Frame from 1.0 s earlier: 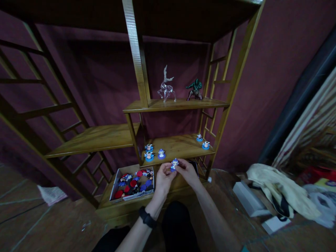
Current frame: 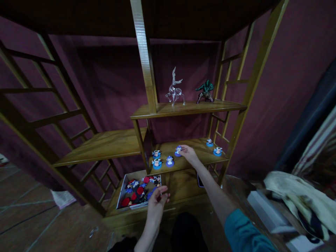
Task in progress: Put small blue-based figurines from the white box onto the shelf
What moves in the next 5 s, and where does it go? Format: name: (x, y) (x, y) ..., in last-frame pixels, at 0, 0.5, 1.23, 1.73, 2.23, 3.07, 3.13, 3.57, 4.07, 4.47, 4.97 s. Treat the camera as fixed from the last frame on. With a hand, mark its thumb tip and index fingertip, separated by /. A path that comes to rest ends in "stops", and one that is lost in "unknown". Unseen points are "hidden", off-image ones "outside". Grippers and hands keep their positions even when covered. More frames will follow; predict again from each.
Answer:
purple and white duck figurine on a round base: (178, 150) (167, 149) (168, 152) (168, 152) (168, 152) (168, 151) (168, 151) (168, 151) (168, 152) stops
left hand: (169, 193)/(166, 189) (150, 213)/(149, 209) (147, 225)/(146, 221) (142, 233)/(144, 229) (143, 238)/(143, 233) (138, 251)/(138, 245) (137, 251)/(137, 246) unknown
right hand: (178, 152)/(178, 148) (167, 151)/(167, 147) (168, 153)/(168, 150) (168, 154)/(167, 151) (168, 154)/(166, 151) (169, 154)/(167, 151) (169, 154)/(166, 151) (170, 156)/(167, 151) (173, 155)/(170, 149) (188, 193)/(183, 191) (169, 219)/(163, 218)

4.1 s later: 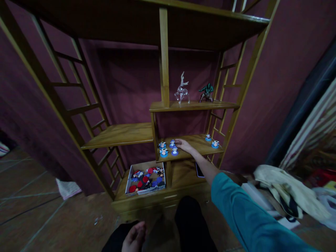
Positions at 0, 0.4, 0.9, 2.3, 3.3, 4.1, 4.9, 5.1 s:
round purple figurine base: hidden hidden hidden hidden hidden (150, 178) (134, 175) (133, 175)
left hand: (145, 228)/(144, 225) (151, 227)/(151, 223) (143, 209)/(143, 207) (130, 176)/(129, 174) (130, 176)/(129, 173) (128, 178)/(128, 175) (134, 178)/(133, 175) (133, 178)/(132, 175)
right hand: (177, 146)/(174, 141) (191, 174)/(187, 173) (174, 196)/(169, 195) (155, 178)/(153, 178) (154, 180)/(152, 182) (151, 177)/(152, 176) (150, 173)/(147, 174) (148, 176)/(144, 176)

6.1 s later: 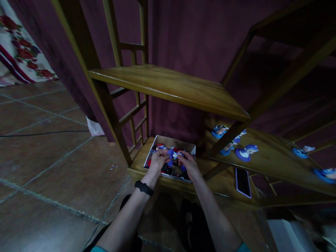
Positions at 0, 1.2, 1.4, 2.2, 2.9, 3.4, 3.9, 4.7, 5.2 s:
round purple figurine base: (171, 154) (173, 160) (173, 160) (172, 162) (173, 159) (173, 159) (174, 157) (173, 157) (171, 155)

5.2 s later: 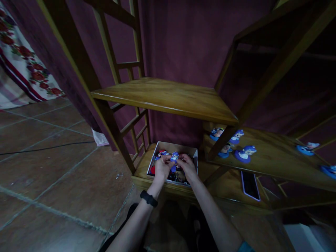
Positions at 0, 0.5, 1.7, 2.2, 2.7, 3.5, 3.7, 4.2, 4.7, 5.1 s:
left hand: (176, 163)/(173, 158) (176, 164)/(173, 159) (173, 159)/(172, 157) (172, 158)/(170, 157) (173, 161)/(171, 158) (175, 163)/(171, 156) (174, 164)/(171, 157) (173, 162)/(170, 156) (173, 160)/(170, 157) (170, 157)/(170, 155)

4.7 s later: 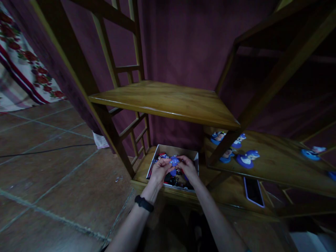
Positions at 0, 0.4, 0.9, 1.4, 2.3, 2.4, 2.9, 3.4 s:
round purple figurine base: (174, 164) (174, 162) (171, 165) (172, 164) (171, 166) (171, 165) (172, 166) (175, 173)
left hand: (173, 164)/(170, 161) (170, 161)/(170, 158) (169, 163)/(168, 161) (169, 163)/(167, 159) (169, 162)/(168, 159) (168, 162)/(168, 160) (172, 164)/(171, 161) (177, 177)/(174, 169)
right hand: (177, 162)/(176, 160) (178, 161)/(176, 159) (175, 162)/(174, 161) (176, 162)/(175, 160) (174, 163)/(173, 160) (174, 163)/(173, 161) (175, 163)/(175, 162) (178, 176)/(176, 171)

